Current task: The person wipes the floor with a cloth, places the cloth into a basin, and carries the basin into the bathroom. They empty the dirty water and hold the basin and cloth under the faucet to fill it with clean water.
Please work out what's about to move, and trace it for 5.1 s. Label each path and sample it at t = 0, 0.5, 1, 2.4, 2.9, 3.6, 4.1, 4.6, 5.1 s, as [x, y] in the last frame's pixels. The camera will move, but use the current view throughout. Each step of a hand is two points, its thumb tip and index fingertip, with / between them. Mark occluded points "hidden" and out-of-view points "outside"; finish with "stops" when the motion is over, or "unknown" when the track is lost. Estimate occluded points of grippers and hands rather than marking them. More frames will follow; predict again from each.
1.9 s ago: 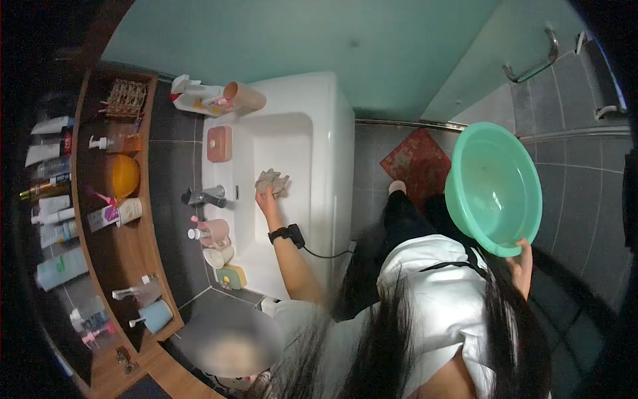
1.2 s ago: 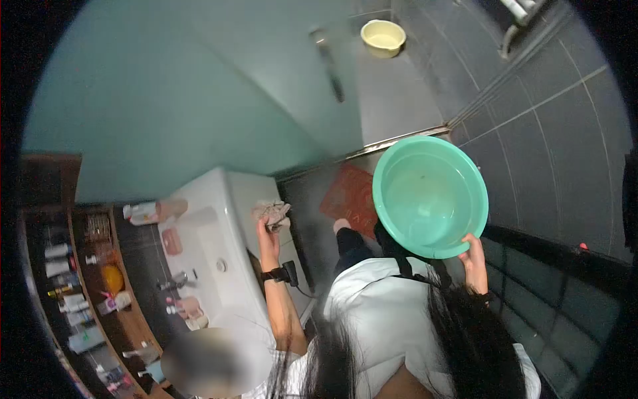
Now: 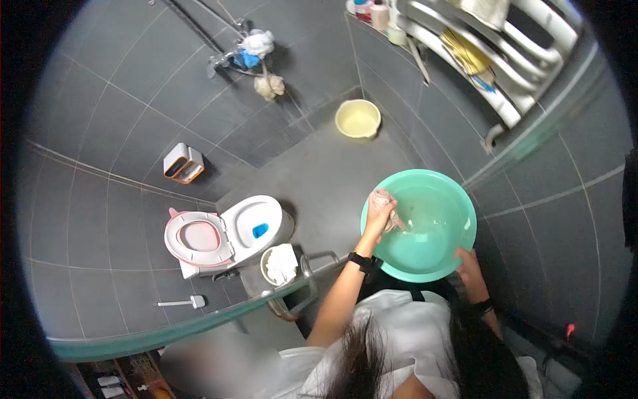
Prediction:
green plastic basin: [419, 225] [369, 182] [340, 147] [282, 147] [275, 150] [272, 158] [259, 157] stops
beige cleaning cloth: [387, 209] [342, 168] [318, 154] [248, 156] [254, 164] [245, 171] [227, 181] [233, 177] [232, 172]
left hand: [391, 201]/[385, 193] [347, 162]/[349, 174] [307, 140]/[311, 140] [237, 157]/[243, 149] [243, 165]/[252, 162] [234, 177]/[238, 171] [217, 185]/[220, 180] [221, 180]/[226, 176] [223, 176]/[226, 170]
right hand: [457, 253]/[455, 238] [413, 183]/[405, 175] [380, 133]/[372, 131] [305, 126]/[303, 127] [292, 123]/[290, 126] [287, 130]/[286, 133] [273, 132]/[273, 135] stops

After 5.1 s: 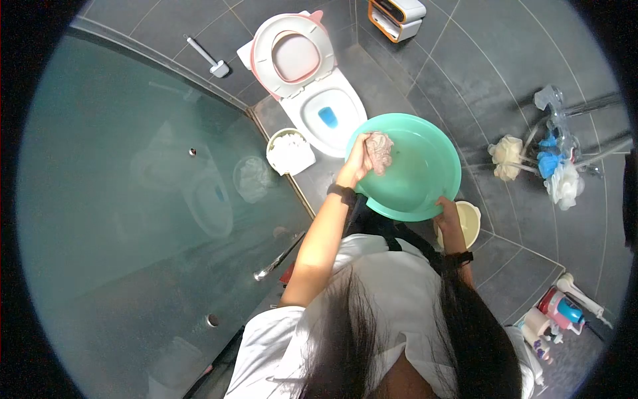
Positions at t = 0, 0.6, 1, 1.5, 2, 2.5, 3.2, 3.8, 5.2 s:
green plastic basin: [404, 167] [409, 170] [410, 176] [423, 184] [452, 203] [477, 219] [486, 204] [468, 213] [476, 220]
beige cleaning cloth: [379, 152] [380, 159] [385, 171] [396, 174] [415, 166] [413, 145] [429, 178] [418, 185] [417, 186]
left hand: [373, 133]/[383, 138] [370, 140]/[385, 142] [384, 150]/[385, 153] [394, 148]/[399, 157] [411, 140]/[418, 149] [408, 125]/[416, 132] [421, 156]/[430, 163] [410, 165]/[417, 170] [409, 165]/[417, 168]
right hand: [437, 200]/[436, 192] [439, 207]/[436, 196] [441, 211]/[438, 199] [451, 220]/[449, 207] [470, 242]/[469, 230] [483, 258]/[484, 250] [503, 234]/[498, 227] [486, 240]/[483, 233] [487, 249]/[486, 242]

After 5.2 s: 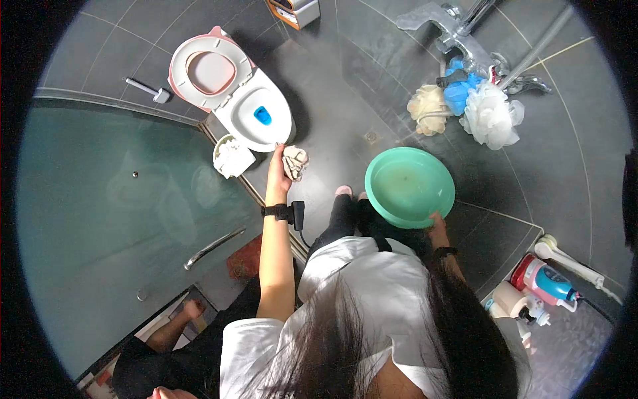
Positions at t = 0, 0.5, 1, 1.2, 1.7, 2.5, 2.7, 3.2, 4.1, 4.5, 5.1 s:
green plastic basin: [410, 188] [417, 188] [420, 195] [423, 197] stops
beige cleaning cloth: [295, 163] [315, 151] [418, 106] [431, 98] [437, 88] hidden hidden hidden hidden hidden [426, 80]
left hand: [280, 144]/[292, 146] [299, 127]/[312, 135] [429, 84]/[419, 48] [446, 78]/[436, 39] [446, 63]/[435, 37] [454, 48]/[434, 36] [454, 48]/[433, 39] [452, 52]/[432, 41] [452, 53]/[432, 43] [454, 52]/[432, 43] [444, 59]/[429, 53]
right hand: [428, 219]/[430, 211] [430, 224]/[433, 217] [432, 225]/[435, 221] [437, 229]/[436, 226] [438, 229]/[437, 226] [429, 237]/[433, 232] [431, 237]/[436, 230] [427, 240]/[435, 232] [438, 233]/[437, 231] [432, 240]/[437, 233] [431, 238]/[436, 231]

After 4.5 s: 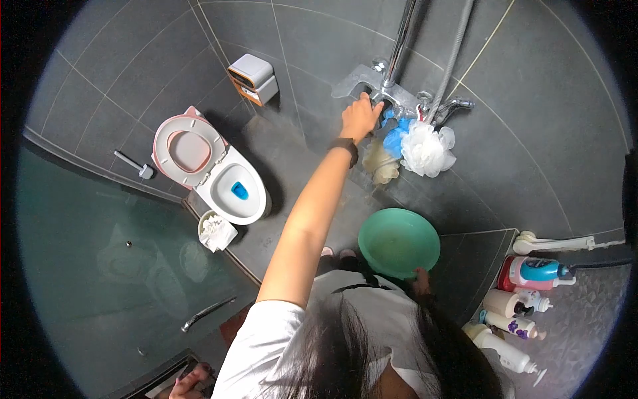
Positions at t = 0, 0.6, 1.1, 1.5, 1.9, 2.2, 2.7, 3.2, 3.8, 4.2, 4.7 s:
green plastic basin: [399, 243] [396, 241] [395, 239] [395, 238] [400, 242] [397, 243] [396, 240] [395, 240] [402, 218] [409, 237] [410, 243]
beige cleaning cloth: hidden [365, 137] [354, 157] [380, 177] [398, 190] [390, 190] [375, 171] [373, 136] [367, 143] [364, 147] [359, 152]
left hand: [382, 105]/[364, 103] [376, 114]/[364, 112] [358, 141]/[355, 133] [389, 162]/[388, 151] [407, 175]/[406, 159] [399, 172]/[399, 157] [374, 149]/[371, 131] [380, 110]/[364, 106] [382, 107]/[364, 104] [383, 108]/[365, 103] [369, 130]/[364, 115]
right hand: [411, 274]/[414, 267] [410, 274]/[414, 267] [415, 261]/[415, 258] [414, 263]/[415, 260] [411, 277]/[414, 267] [410, 277]/[413, 267] [411, 274]/[414, 267] [409, 273]/[413, 265] [418, 213]/[420, 209] [416, 220]/[418, 217] [412, 276]/[420, 267]

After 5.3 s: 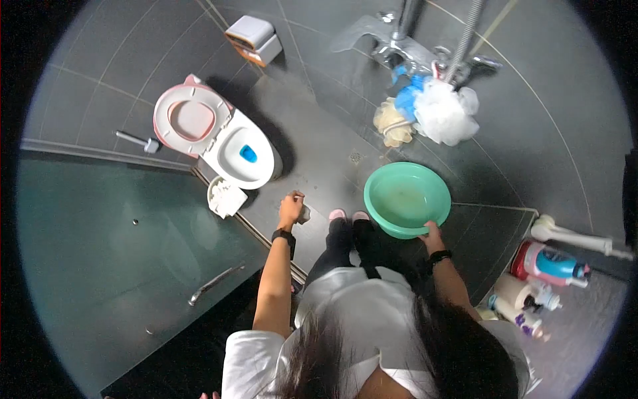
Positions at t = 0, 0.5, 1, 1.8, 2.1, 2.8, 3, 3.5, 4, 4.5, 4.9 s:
green plastic basin: [407, 199] [373, 174] [361, 163] [361, 166] [362, 166] [352, 153] [352, 153] [346, 164] [294, 159] [250, 143] [239, 119]
beige cleaning cloth: [303, 213] [313, 229] [316, 223] [320, 221] [319, 221] [317, 220] [316, 222] [292, 217] [216, 182] [205, 175] [207, 166]
left hand: [301, 198]/[302, 196] [307, 218]/[309, 216] [313, 215]/[314, 214] [318, 214]/[319, 214] [317, 214]/[318, 213] [314, 214]/[315, 213] [313, 215]/[314, 214] [282, 205]/[286, 206] [207, 165]/[218, 165] [211, 158]/[219, 160] [206, 144]/[214, 144]
right hand: [427, 223]/[426, 217] [391, 186]/[396, 185] [372, 165]/[375, 168] [367, 176]/[369, 167] [366, 168]/[372, 170] [351, 161]/[357, 161] [350, 161]/[357, 162] [369, 175]/[371, 174] [330, 173]/[331, 172] [280, 167]/[280, 169] [307, 207]/[306, 212]

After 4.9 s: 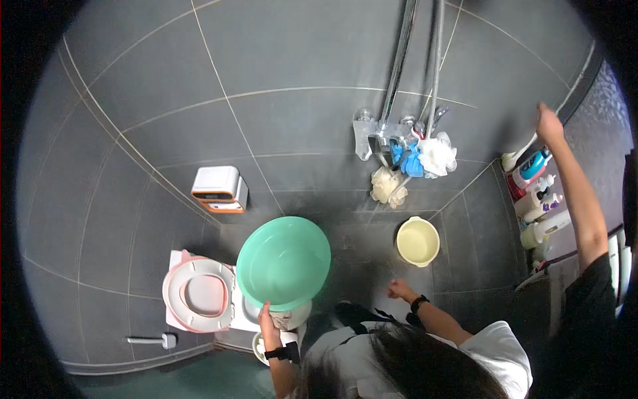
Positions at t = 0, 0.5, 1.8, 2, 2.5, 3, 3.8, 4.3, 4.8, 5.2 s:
green plastic basin: [283, 263] [234, 271] [186, 309] [187, 311] [190, 306] [191, 304] [200, 304] [206, 304] [209, 301] [236, 284]
beige cleaning cloth: [283, 320] [238, 324] [200, 367] [200, 369] [201, 363] [198, 361] [201, 359] [205, 359] [209, 355] [233, 337]
left hand: [268, 302]/[272, 299] [223, 305]/[231, 304] [182, 353]/[187, 347] [182, 353]/[188, 348] [183, 347]/[188, 343] [182, 345]/[187, 340] [187, 343]/[194, 339] [191, 343]/[198, 339] [195, 337]/[201, 334] [220, 320]/[228, 318]
right hand: [386, 287]/[388, 290] [376, 312]/[379, 314] [281, 333]/[280, 328] stops

